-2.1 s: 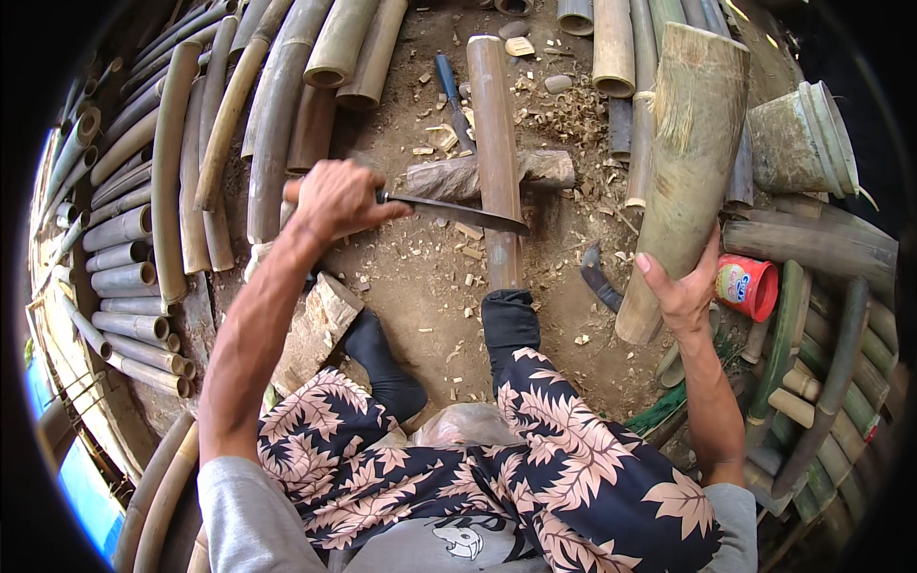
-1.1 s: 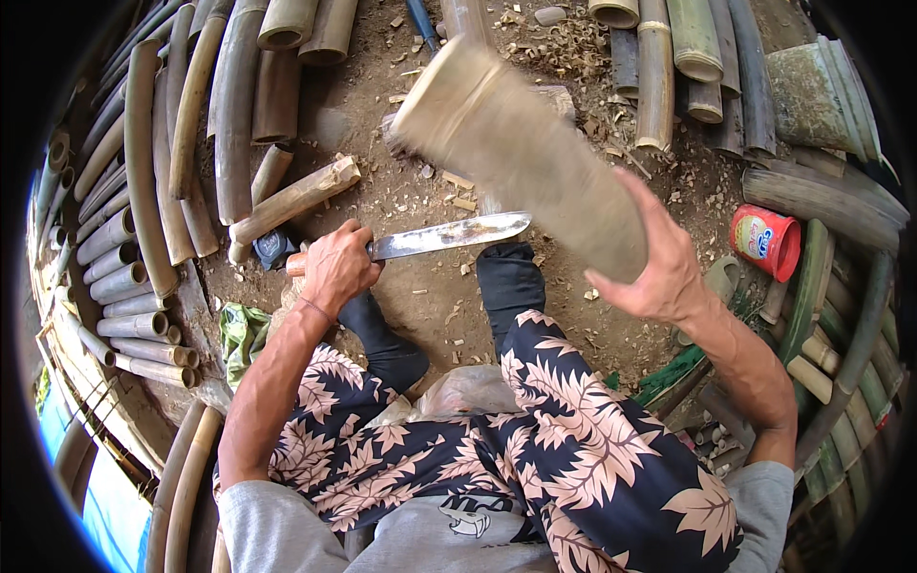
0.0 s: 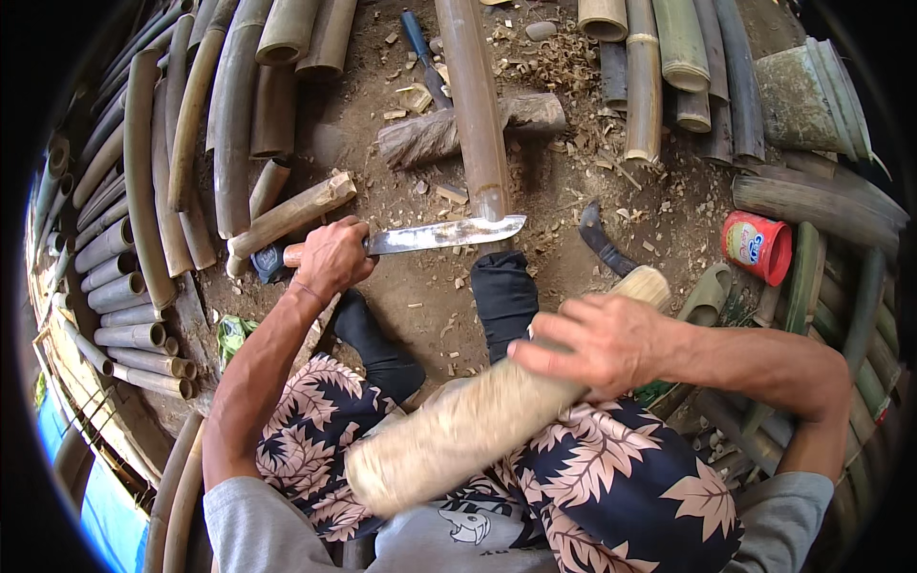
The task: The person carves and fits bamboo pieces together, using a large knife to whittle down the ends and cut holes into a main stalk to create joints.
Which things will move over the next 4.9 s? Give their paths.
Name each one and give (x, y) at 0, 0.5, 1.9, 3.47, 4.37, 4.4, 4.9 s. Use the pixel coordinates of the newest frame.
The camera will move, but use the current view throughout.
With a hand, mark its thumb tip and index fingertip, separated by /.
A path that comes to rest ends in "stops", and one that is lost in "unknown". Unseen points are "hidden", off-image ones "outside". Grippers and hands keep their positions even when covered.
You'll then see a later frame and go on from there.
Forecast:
machete with orange wooden handle: (405, 239) (405, 229) (385, 194) (321, 179) (372, 146) stops
thick pale wooden club mallet: (502, 401) (572, 229) (527, 184) (573, 326) (560, 296) stops
short curved carving knife with dark handle: (608, 249) (608, 249) (608, 249) (608, 249) (653, 250) (643, 239) (581, 200)
left hand: (363, 254)/(360, 243) (367, 245)/(361, 235) (387, 203)/(347, 203) (281, 223)/(271, 230) (485, 235)/(478, 211) (512, 238)/(510, 222) (521, 158)/(561, 168)
right hand: (583, 303)/(543, 265) (611, 261)/(579, 214) (591, 249)/(604, 160) (578, 397)/(605, 355) (647, 252)/(642, 208) (646, 240)/(638, 196) (564, 172)/(555, 156)

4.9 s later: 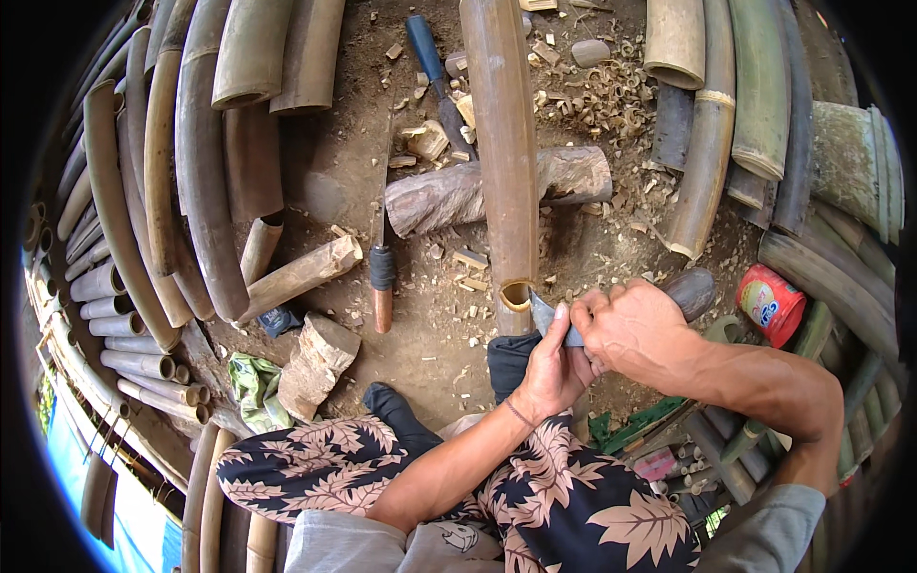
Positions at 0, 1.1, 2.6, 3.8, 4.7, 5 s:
short curved carving knife with dark handle: (609, 318) (583, 303) (465, 346) (534, 376) (536, 370) (467, 369)
left hand: (555, 304)/(597, 299) (507, 294)/(540, 285) (433, 383)/(420, 356) (520, 422)/(503, 394) (519, 416)/(505, 392) (405, 383)/(416, 364)
right hand: (600, 336)/(594, 310) (549, 327)/(548, 314) (486, 319)/(460, 331) (531, 345)/(518, 352) (536, 338)/(521, 347) (502, 349)/(477, 347)

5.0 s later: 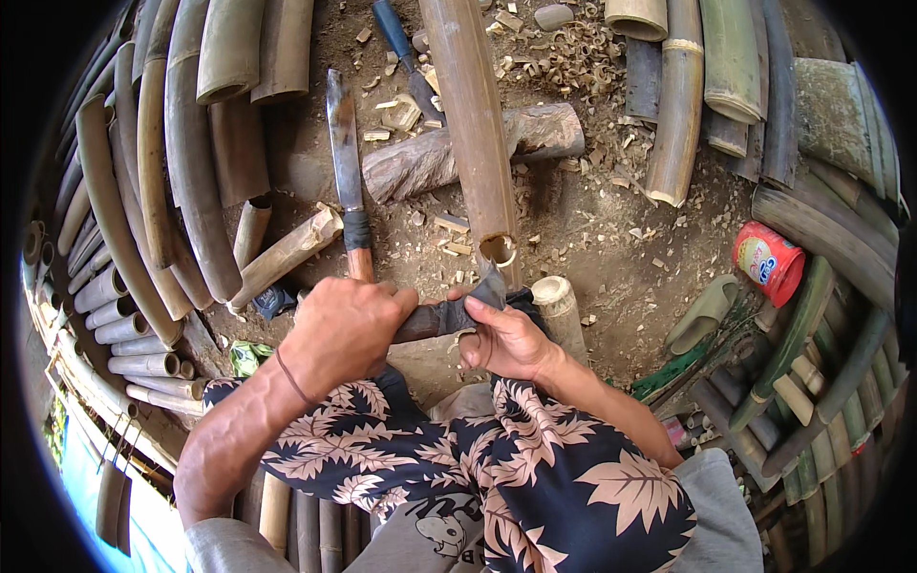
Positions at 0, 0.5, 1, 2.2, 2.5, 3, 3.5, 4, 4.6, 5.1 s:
short curved carving knife with dark handle: (437, 318) (505, 320) (446, 294) (557, 295) (541, 267) (553, 286) (545, 191) (534, 296) (525, 308) (522, 305)
left hand: (378, 335)/(386, 314) (495, 369)/(484, 344) (428, 322)/(411, 306) (546, 262)/(546, 297) (510, 244)/(534, 238) (530, 257)/(546, 283) (471, 246)/(499, 229) (521, 276)/(542, 290) (515, 274)/(533, 287) (512, 277)/(529, 280)
right hand: (472, 297)/(447, 297) (503, 289)/(495, 303) (454, 276)/(441, 281) (555, 314)/(548, 281) (548, 275)/(549, 261) (555, 298)/(549, 279) (513, 254)/(514, 246) (541, 312)/(531, 287) (536, 326)/(530, 293) (539, 326)/(528, 290)

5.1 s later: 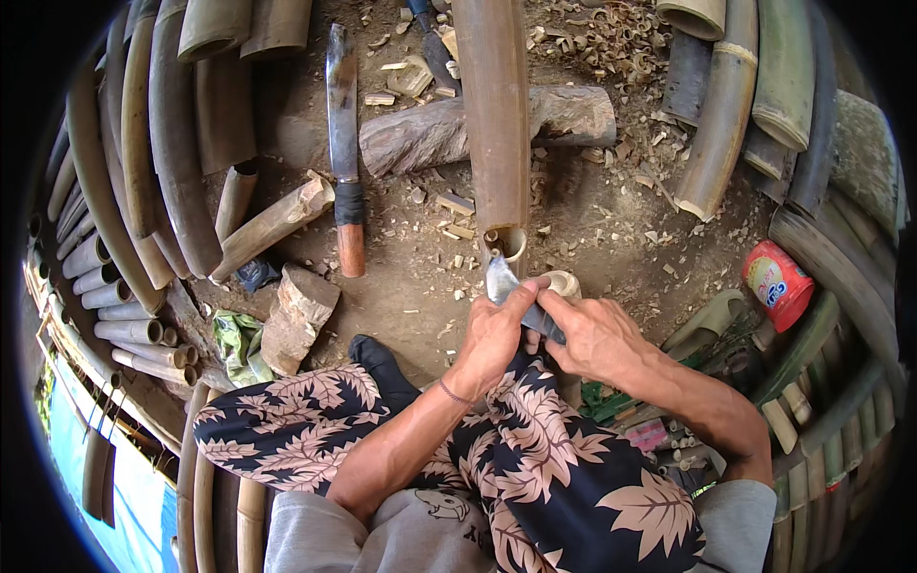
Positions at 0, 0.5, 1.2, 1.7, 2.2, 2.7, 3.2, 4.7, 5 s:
short curved carving knife with dark handle: (536, 312) (584, 301) (508, 310) (559, 259) (562, 328) (456, 317) (486, 279) (454, 320) (484, 342)
left hand: (529, 280)/(547, 282) (545, 267)/(575, 269) (503, 278)/(491, 307) (493, 254)/(529, 259) (553, 383)/(554, 329) (447, 358)/(427, 335) (438, 291)/(423, 277) (388, 343)/(402, 315) (426, 370)/(437, 333)
right hand: (553, 339)/(546, 297) (584, 316)/(574, 280) (501, 336)/(507, 290) (537, 290)/(538, 269) (541, 331)/(568, 312) (457, 295)/(447, 325) (545, 256)/(506, 253) (483, 303)/(455, 301) (500, 322)/(482, 316)

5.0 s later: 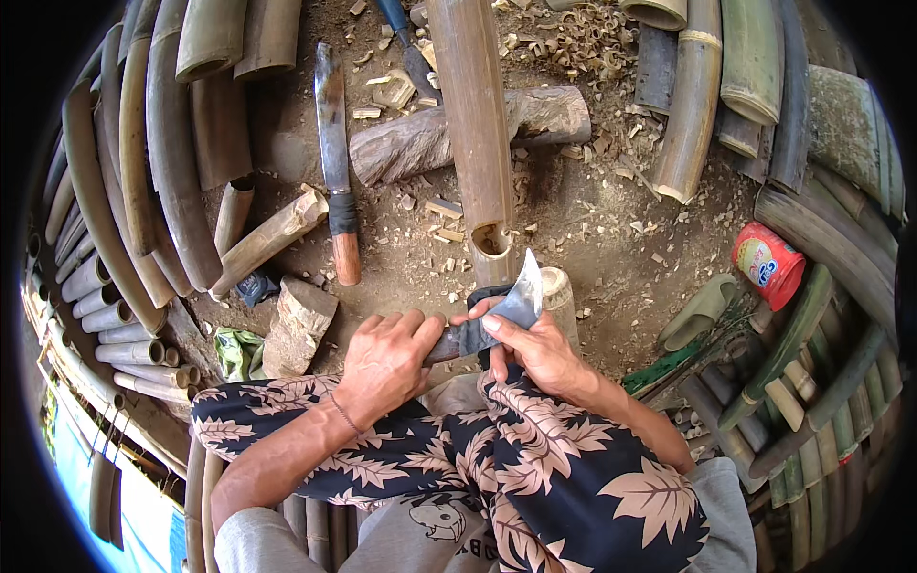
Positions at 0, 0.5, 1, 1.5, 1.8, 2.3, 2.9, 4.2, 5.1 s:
thick pale wooden club mallet: (560, 307) (560, 307) (560, 307) (560, 307) (560, 307) (560, 307) (560, 307) (565, 420) (545, 553)
short curved carving knife with dark handle: (473, 332) (494, 317) (571, 292) (553, 278) (510, 297) (541, 277) (529, 313) (611, 537) hidden
short pale bamboo piece with whittled end: (271, 238) (271, 238) (271, 238) (271, 238) (271, 238) (271, 238) (271, 238) (507, 286) (513, 351)
left hand: (420, 363)/(428, 327) (479, 364)/(472, 338) (590, 384)/(575, 311) (535, 258)/(557, 282) (505, 279)/(499, 314) (527, 262)/(538, 305) (402, 318)/(400, 294) (521, 527)/(555, 523) (486, 528)/(522, 538)
right hand: (486, 312)/(469, 309) (494, 292)/(485, 302) (572, 328)/(563, 269) (565, 294)/(552, 273) (504, 314)/(503, 289) (549, 290)/(542, 263) (550, 306)/(541, 291) (548, 436)/(587, 399) outside/(577, 564)

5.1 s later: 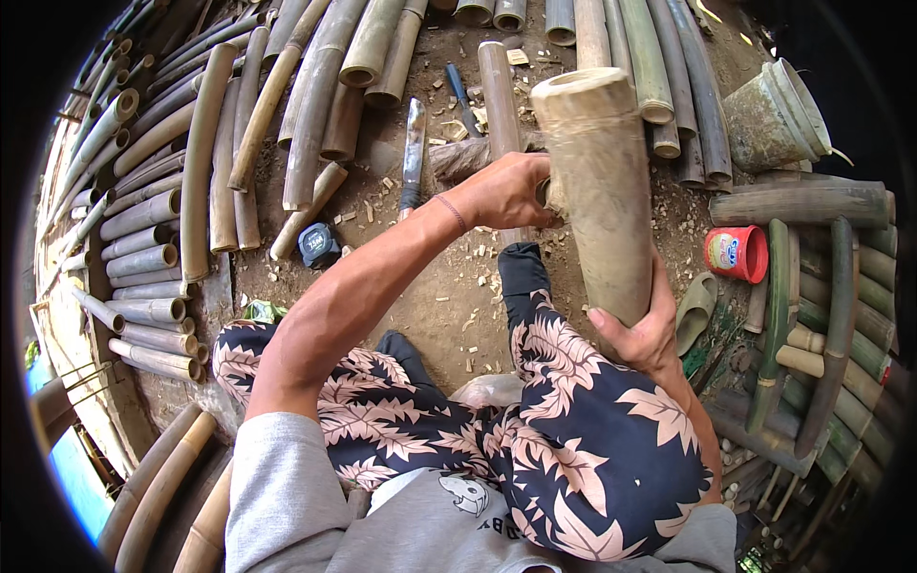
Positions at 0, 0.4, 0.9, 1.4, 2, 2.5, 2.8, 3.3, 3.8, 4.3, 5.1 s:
thick pale wooden club mallet: (605, 208) (620, 225) (545, 113) stops
short curved carving knife with dark handle: hidden hidden (625, 241) (563, 171) (543, 139) (551, 160) (565, 168) (530, 174) (540, 186) (520, 201) (542, 151)
short pale bamboo piece with whittled end: (547, 195) (595, 258) (407, 253) (406, 265) stops
left hand: (556, 218)/(580, 174) (624, 272)/(631, 230) (427, 160)/(398, 173) (565, 164)/(559, 198) (531, 142)/(545, 146) (530, 165)/(549, 169) (543, 169)/(561, 176) (529, 174)/(538, 186) (536, 181)/(549, 194) (517, 194)/(518, 213) (511, 164)/(524, 161)
right hand: (591, 316)/(640, 236) (590, 299)/(622, 267) (625, 257)/(632, 234) (574, 190)/(568, 180) (550, 145)/(549, 149) (559, 162)/(557, 162) (574, 174)/(564, 164) (544, 192)/(536, 172) (552, 198)/(548, 188) (517, 218)/(521, 194) (535, 168)/(535, 164)

